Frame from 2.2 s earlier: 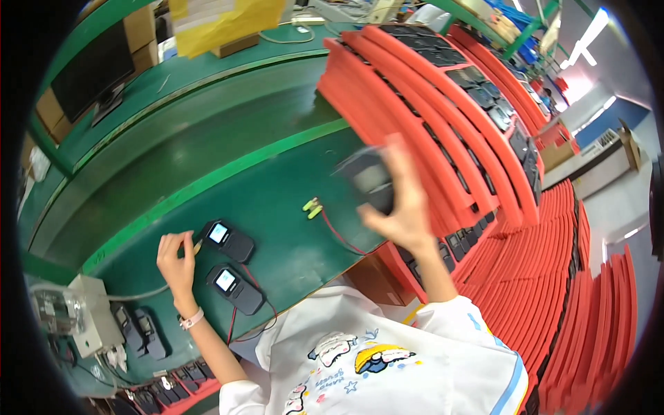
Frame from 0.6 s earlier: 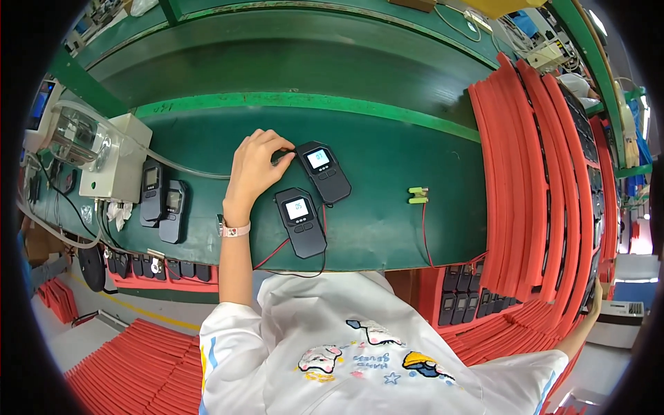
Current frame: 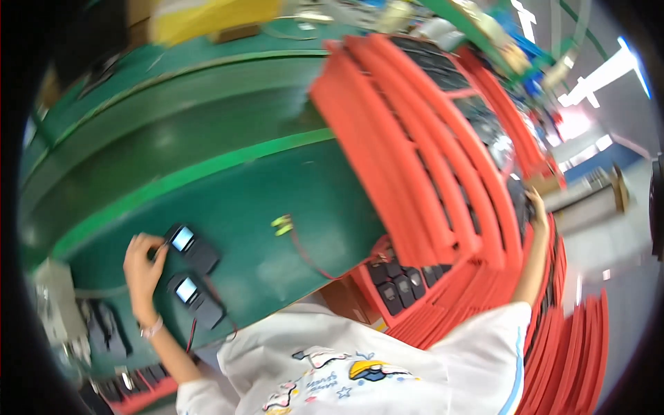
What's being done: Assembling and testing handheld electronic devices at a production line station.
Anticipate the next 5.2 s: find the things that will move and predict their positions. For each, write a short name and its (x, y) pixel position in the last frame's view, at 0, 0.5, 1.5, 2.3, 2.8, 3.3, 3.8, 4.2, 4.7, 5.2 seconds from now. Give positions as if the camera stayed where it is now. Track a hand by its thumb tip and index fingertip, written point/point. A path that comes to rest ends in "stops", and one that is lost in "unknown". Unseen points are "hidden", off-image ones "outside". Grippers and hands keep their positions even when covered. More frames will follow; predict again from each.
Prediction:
black handheld tester: (522, 202) (520, 206) (525, 229) (525, 229) hidden hidden hidden hidden hidden hidden
black handheld tester: (193, 248) (193, 248) (193, 248) (193, 248) (193, 248) (193, 248) (193, 248) (193, 248) (221, 231) (237, 236)
red foam tray: (596, 348) (596, 348) (596, 348) (636, 238) (507, 131) (505, 145) (487, 128) stops
translucent tube with nozzle: (99, 293) (91, 288) (97, 275) (86, 278) (88, 284) (91, 283) (95, 286) (98, 288) (95, 294) (95, 308)
left hand: (162, 249)/(158, 246) (158, 243)/(155, 241) (162, 232)/(160, 230) (160, 235)/(158, 232) (165, 242)/(161, 239) (166, 242)/(163, 239) (168, 244)/(164, 241) (170, 243)/(165, 240) (168, 254)/(166, 249) (174, 290)/(169, 283)
right hand: (527, 192)/(525, 183) (523, 194)/(521, 193) (603, 276)/(607, 272) (610, 267)/(614, 261) (520, 206)/(530, 181) (557, 221)/(554, 209) (532, 240)/(523, 227) (288, 280)/(282, 273) (224, 245)/(232, 215) (201, 309)/(198, 277)

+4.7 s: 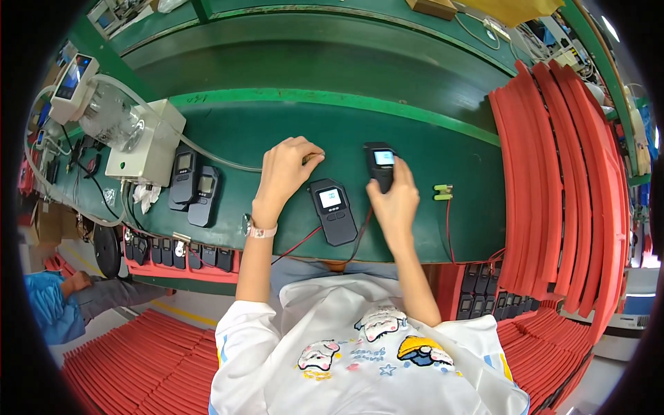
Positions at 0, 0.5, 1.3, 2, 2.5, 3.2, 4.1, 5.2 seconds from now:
black handheld tester: (382, 167) (398, 178) (395, 171) (388, 179) (584, 90) hidden hidden hidden
translucent tube with nozzle: (207, 155) (198, 166) (203, 167) (199, 172) (189, 170) (225, 170) (222, 171) (218, 173)
left hand: (318, 160)/(318, 154) (303, 193)/(302, 185) (302, 186)/(301, 179) (287, 183)/(288, 179) (285, 184)/(281, 185) (312, 183)/(310, 179) (310, 183)/(307, 179) unknown
right hand: (375, 180)/(395, 160) (320, 224)/(335, 195) (383, 192)/(407, 170) (371, 203)/(395, 179) (574, 87)/(581, 97) (387, 195)/(385, 176) (323, 221)/(328, 194) (323, 216)/(333, 188)

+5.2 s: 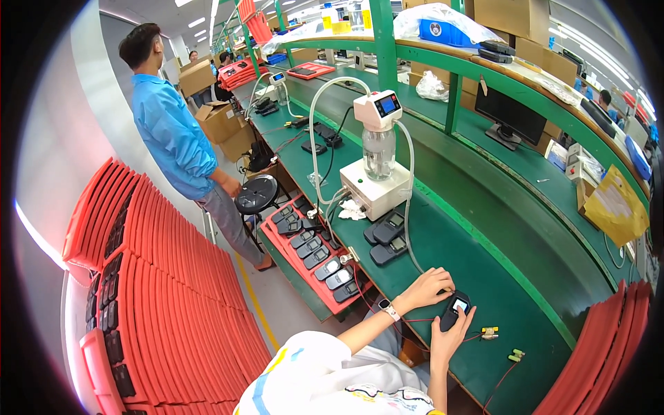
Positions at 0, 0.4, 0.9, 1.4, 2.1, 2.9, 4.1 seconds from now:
black handheld tester: (454, 311) (455, 310) (456, 312) (458, 308) (450, 305) (451, 305) outside
translucent tube with nozzle: (407, 243) (406, 242) (402, 239) (413, 233) (413, 235) (415, 234) (407, 218)
right hand: (439, 320)/(460, 308) (435, 319)/(464, 307) (431, 321)/(472, 310) (434, 319)/(473, 303) (426, 318)/(460, 301) (427, 318)/(463, 300) outside

